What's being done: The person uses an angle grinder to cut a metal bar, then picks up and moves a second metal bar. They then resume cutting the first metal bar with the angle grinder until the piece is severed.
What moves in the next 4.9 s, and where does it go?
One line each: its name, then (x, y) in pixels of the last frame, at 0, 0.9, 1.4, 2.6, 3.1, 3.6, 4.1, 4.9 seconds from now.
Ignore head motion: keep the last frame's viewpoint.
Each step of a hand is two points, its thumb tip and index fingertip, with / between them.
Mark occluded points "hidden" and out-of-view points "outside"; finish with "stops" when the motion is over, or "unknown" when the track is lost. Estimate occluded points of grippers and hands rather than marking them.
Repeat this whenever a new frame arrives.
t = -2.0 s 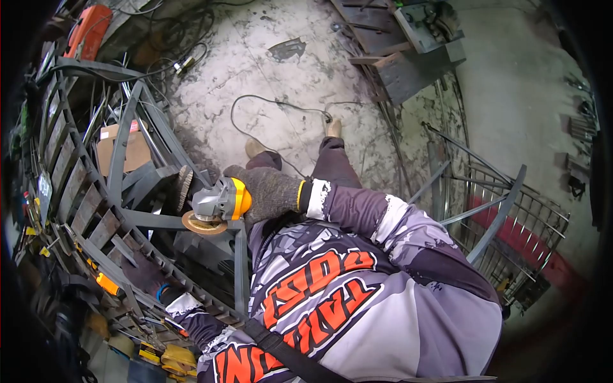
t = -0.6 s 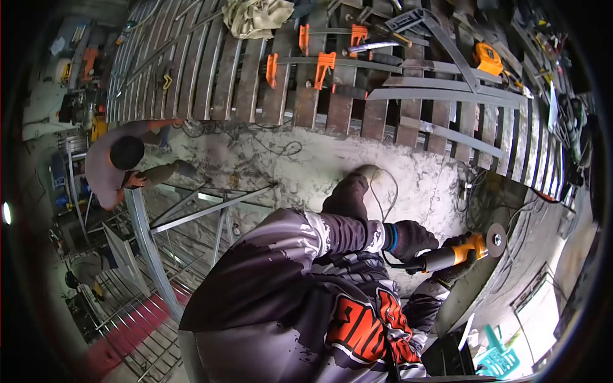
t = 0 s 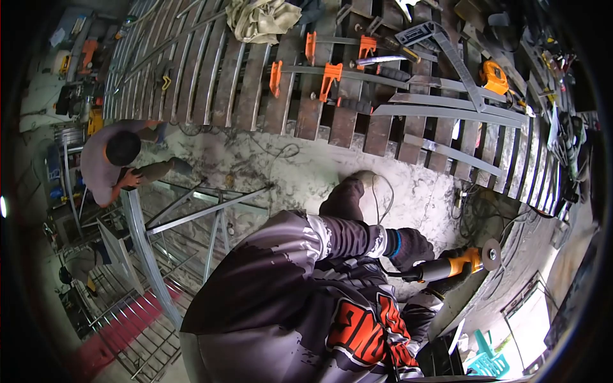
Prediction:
yellow and black angle grinder: (458, 264) (461, 261) (482, 278) (476, 228) (471, 224) (482, 228) (490, 240) (527, 241)
left hand: (410, 270)/(423, 259) (417, 272)/(431, 260) (469, 168)/(477, 154) (467, 172)/(472, 162) (468, 173)/(472, 162) (467, 176)/(471, 164) (472, 163)/(473, 157) (483, 219)/(495, 210)
right hand: (471, 265)/(467, 248) (467, 261)/(468, 248) (484, 275)/(486, 265) (470, 227)/(482, 215) (464, 224)/(475, 212) (474, 227)/(484, 215) (482, 238)/(490, 226) (535, 242)/(533, 227)

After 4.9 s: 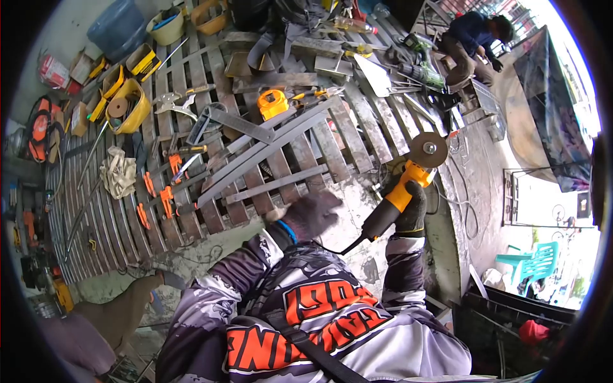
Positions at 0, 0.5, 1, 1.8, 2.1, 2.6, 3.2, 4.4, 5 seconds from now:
yellow and black angle grinder: (404, 190) (398, 205) (430, 222) (445, 192) (450, 194) (445, 193) (435, 198) (424, 192) (427, 192)
gray flat metal bar: (276, 184) (276, 184) (276, 184) (276, 184) (278, 186) (242, 192) stops
long gray flat metal bar: (262, 154) (265, 145) (269, 154) (312, 160) (317, 159) (325, 157) (319, 162) (323, 167) (323, 167)
left hand: (333, 215)/(341, 198) (273, 151)/(271, 134) (292, 149)/(289, 137) (345, 162)/(346, 149) (314, 185)/(313, 171) (311, 173)/(310, 154) (357, 167)/(358, 155) (358, 170)/(361, 161) (342, 168)/(342, 154)
right hand: (411, 184)/(403, 173) (399, 202)/(390, 195) (431, 220)/(427, 207) (447, 194)/(441, 178) (451, 193)/(443, 181) (445, 195)/(437, 183) (429, 204)/(426, 191) (418, 201)/(416, 181) (421, 200)/(418, 182)

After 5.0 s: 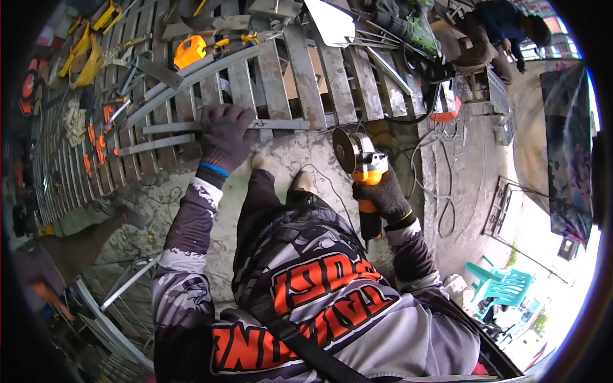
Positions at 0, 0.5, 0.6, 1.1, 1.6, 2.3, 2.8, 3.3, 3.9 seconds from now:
yellow and black angle grinder: (368, 182) (358, 191) (355, 200) (343, 221) (330, 194) (331, 188) (328, 187) stops
long gray flat metal bar: (225, 125) (217, 65) (224, 108) (232, 151) (243, 163) (252, 178) (256, 173) stops
left hand: (251, 129)/(253, 112) (238, 70)/(241, 45) (247, 111)/(250, 87) (254, 146)/(260, 117) (256, 158)/(262, 126) (265, 163)/(267, 159) (269, 156)/(271, 165) stops
right hand: (354, 190)/(360, 165) (345, 190)/(354, 174) (340, 198)/(352, 183) (330, 220)/(339, 205) (314, 193)/(327, 174) (316, 189)/(326, 170) (313, 187)/(323, 166) stops

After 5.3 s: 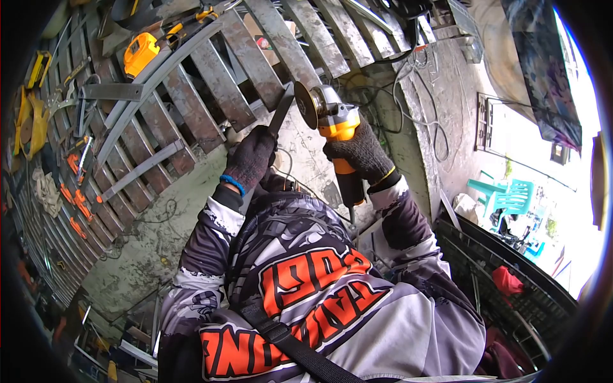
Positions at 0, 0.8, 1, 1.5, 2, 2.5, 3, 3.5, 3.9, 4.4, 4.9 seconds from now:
yellow and black angle grinder: (341, 143) (340, 139) (340, 139) (340, 138) (339, 138) (340, 137) (340, 136) (340, 133) (339, 133) (339, 132) (339, 127)
right hand: (326, 148)/(330, 121) (323, 147)/(329, 118) (323, 146)/(330, 119) (322, 146)/(330, 118) (322, 143)/(329, 116) (322, 143)/(328, 117) (321, 141)/(329, 112) (322, 141)/(328, 113) (321, 139)/(329, 110) (321, 139)/(327, 110) (321, 132)/(327, 106)

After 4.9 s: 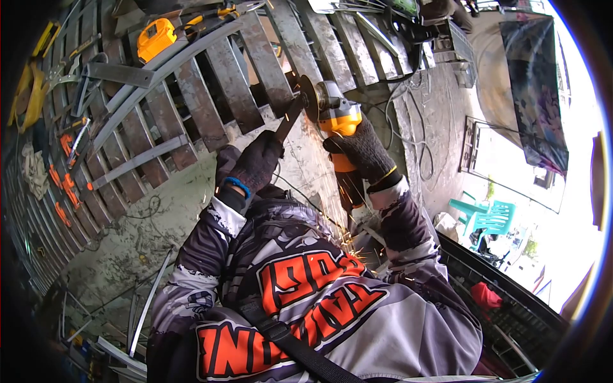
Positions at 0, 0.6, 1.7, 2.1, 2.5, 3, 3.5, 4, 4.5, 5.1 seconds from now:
yellow and black angle grinder: (342, 140) (369, 153) (367, 176) (361, 175) (353, 165) (354, 164) (353, 154) (353, 147) stops
long gray flat metal bar: (267, 157) (259, 157) (221, 123) (217, 131) (218, 136) (228, 132) (223, 133) (220, 135) stops
left hand: (277, 139)/(280, 142) (269, 142)/(271, 140) (261, 111)/(253, 112) (265, 116)/(250, 111) (267, 118)/(254, 110) (263, 123)/(265, 99) (270, 121)/(265, 102) (273, 122)/(266, 105) stops
right hand: (325, 143)/(332, 118) (358, 156)/(360, 135) (358, 179)/(358, 162) (350, 178)/(350, 162) (341, 169)/(344, 147) (342, 170)/(344, 146) (338, 161)/(342, 135) (336, 155)/(342, 127) stops

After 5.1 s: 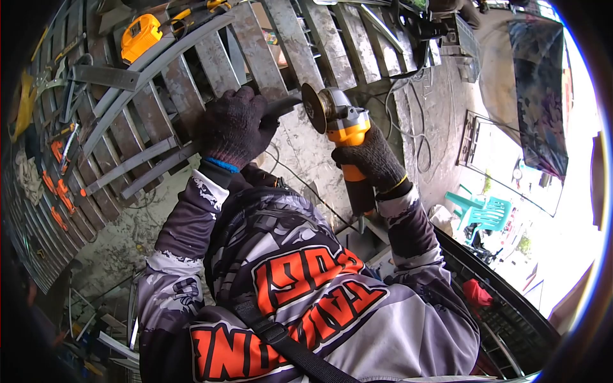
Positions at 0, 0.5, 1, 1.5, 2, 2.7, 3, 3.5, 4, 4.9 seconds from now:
yellow and black angle grinder: (351, 147) (351, 145) (351, 142) (349, 137) (353, 142) (350, 138) (356, 135) (390, 142) (375, 123) (365, 124)
left hand: (270, 120)/(258, 107) (270, 120)/(259, 107) (269, 118)/(260, 108) (270, 121)/(259, 108) (269, 121)/(260, 107) (270, 119)/(261, 106) (270, 119)/(265, 102) (264, 119)/(265, 96) (266, 115)/(264, 99) (258, 119)/(253, 106)
right hand: (332, 156)/(338, 128) (333, 153)/(340, 124) (333, 151)/(338, 118) (331, 146)/(335, 114) (335, 151)/(343, 120) (333, 148)/(336, 119) (340, 142)/(343, 116) (379, 150)/(377, 125) (365, 135)/(360, 101) (359, 138)/(350, 106)

